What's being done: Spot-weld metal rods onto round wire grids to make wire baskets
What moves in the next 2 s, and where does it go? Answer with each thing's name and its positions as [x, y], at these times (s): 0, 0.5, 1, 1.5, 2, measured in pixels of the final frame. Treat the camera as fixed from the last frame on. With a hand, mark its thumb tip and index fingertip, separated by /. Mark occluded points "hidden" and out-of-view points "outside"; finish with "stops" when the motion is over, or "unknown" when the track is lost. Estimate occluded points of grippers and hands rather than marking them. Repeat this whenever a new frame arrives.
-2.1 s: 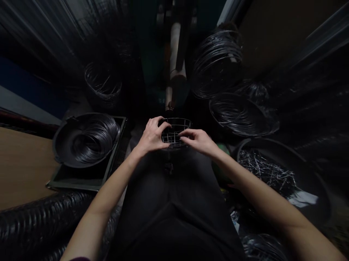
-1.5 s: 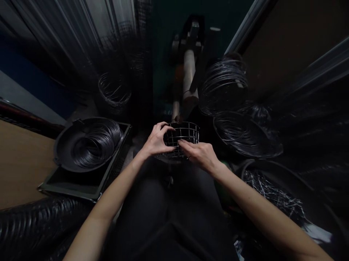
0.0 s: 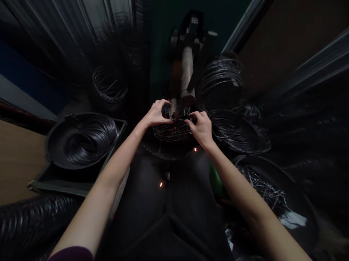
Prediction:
round wire basket: [173, 125] [168, 126] [170, 140] [174, 135] [173, 134]
left hand: [171, 124]/[169, 105] [157, 135]/[148, 116] [163, 145]/[166, 132] [169, 141]/[171, 125] [168, 137]/[171, 121]
right hand: [188, 119]/[189, 118] [191, 149]/[189, 148] [171, 142]/[171, 141] [180, 140]/[175, 134] [180, 136]/[176, 132]

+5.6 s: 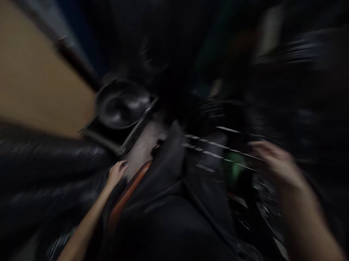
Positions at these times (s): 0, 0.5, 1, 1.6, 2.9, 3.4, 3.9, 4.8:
round wire basket: hidden [203, 150] [213, 142] [205, 147] [208, 145] [208, 145] [208, 145] [201, 145]
large wire ring: hidden [298, 59] [273, 115] [206, 146] hidden hidden hidden hidden
small wire ring: hidden hidden hidden hidden hidden [120, 108] [91, 98] hidden
left hand: [131, 164]/[130, 163] [198, 135]/[194, 134] [204, 109]/[204, 107] [187, 130]/[188, 125] [161, 120]/[157, 114] [128, 114]/[127, 113] [87, 99]/[93, 100] [193, 125]/[193, 123]

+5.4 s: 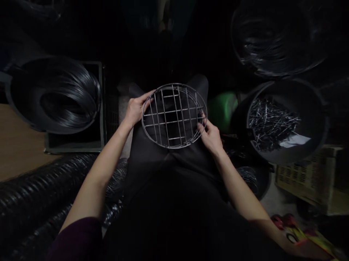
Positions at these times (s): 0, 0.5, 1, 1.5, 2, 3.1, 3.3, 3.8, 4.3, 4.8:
round wire basket: [174, 116] [176, 119] [173, 120] [174, 118] [175, 118] [184, 96] [179, 104] [185, 106] [183, 103] [182, 101]
left hand: [152, 101]/[155, 93] [152, 101]/[156, 98] [143, 99]/[144, 90] [152, 102]/[154, 92] [154, 101]/[156, 93] [151, 97]/[151, 76] [159, 104]/[162, 93] [180, 128]/[184, 96] [174, 123]/[171, 83] [190, 102]/[195, 85]
right hand: [197, 125]/[197, 115] [183, 149]/[198, 129] [201, 135]/[201, 125] [202, 120]/[202, 110] [202, 127]/[200, 120] [256, 118]/[255, 115] unknown

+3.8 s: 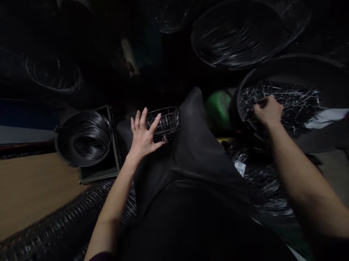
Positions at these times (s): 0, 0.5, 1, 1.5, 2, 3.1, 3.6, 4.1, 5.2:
round wire basket: [162, 122] [159, 120] [161, 118] [156, 123] [148, 122] [133, 93] [129, 93] [128, 91] [129, 105]
short metal rods: hidden hidden hidden [191, 128] [149, 128] hidden hidden hidden hidden
left hand: [166, 140]/[158, 115] [158, 138]/[145, 109] [169, 117]/[169, 102] [154, 142]/[133, 115] [148, 134]/[135, 113] [134, 107]/[118, 83] [133, 105]/[115, 82] [129, 96]/[113, 73] [132, 119]/[113, 99]
right hand: [256, 104]/[260, 102] [244, 111]/[250, 107] [246, 102]/[247, 98] [186, 130]/[187, 125] [151, 134]/[146, 127] [140, 101]/[131, 99] [137, 96]/[130, 92] [130, 79]/[142, 80] [146, 118]/[149, 112]

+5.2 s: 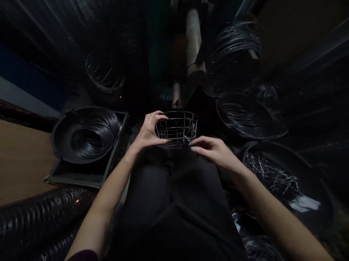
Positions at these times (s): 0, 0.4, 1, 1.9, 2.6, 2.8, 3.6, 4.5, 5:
round wire basket: [176, 129] [183, 128] [178, 122] [175, 116] [175, 111] [169, 104] [169, 103] [179, 132] [181, 125]
left hand: [169, 140]/[165, 119] [176, 138]/[176, 120] [176, 128]/[175, 110] [176, 116]/[171, 96] [163, 126]/[150, 100] [161, 128]/[149, 96] [159, 129]/[148, 98] [173, 142]/[176, 124] [174, 133]/[174, 114]
right hand: [191, 147]/[189, 142] [183, 138]/[178, 131] [184, 126]/[179, 121] [188, 112]/[188, 112] [241, 162]/[245, 165] [243, 162]/[244, 164] [246, 165]/[247, 165] [182, 139]/[181, 134] [185, 130]/[179, 126]

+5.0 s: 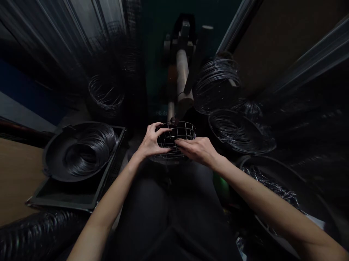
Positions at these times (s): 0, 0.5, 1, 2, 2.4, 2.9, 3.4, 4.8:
round wire basket: [176, 141] [174, 139] [173, 134] [170, 127] [165, 143] [174, 145] [177, 145] [170, 129]
left hand: [169, 149]/[170, 130] [170, 145]/[169, 126] [169, 136]/[167, 119] [160, 144]/[146, 119] [153, 155]/[155, 136] [163, 154]/[169, 137] [165, 153]/[170, 135] [165, 126]/[163, 102]
right hand: [180, 145]/[175, 142] [179, 141]/[175, 137] [183, 131]/[186, 132] [203, 179]/[200, 179] [172, 156]/[173, 156] [178, 154]/[173, 148] [182, 151]/[176, 147] [182, 128]/[185, 127]

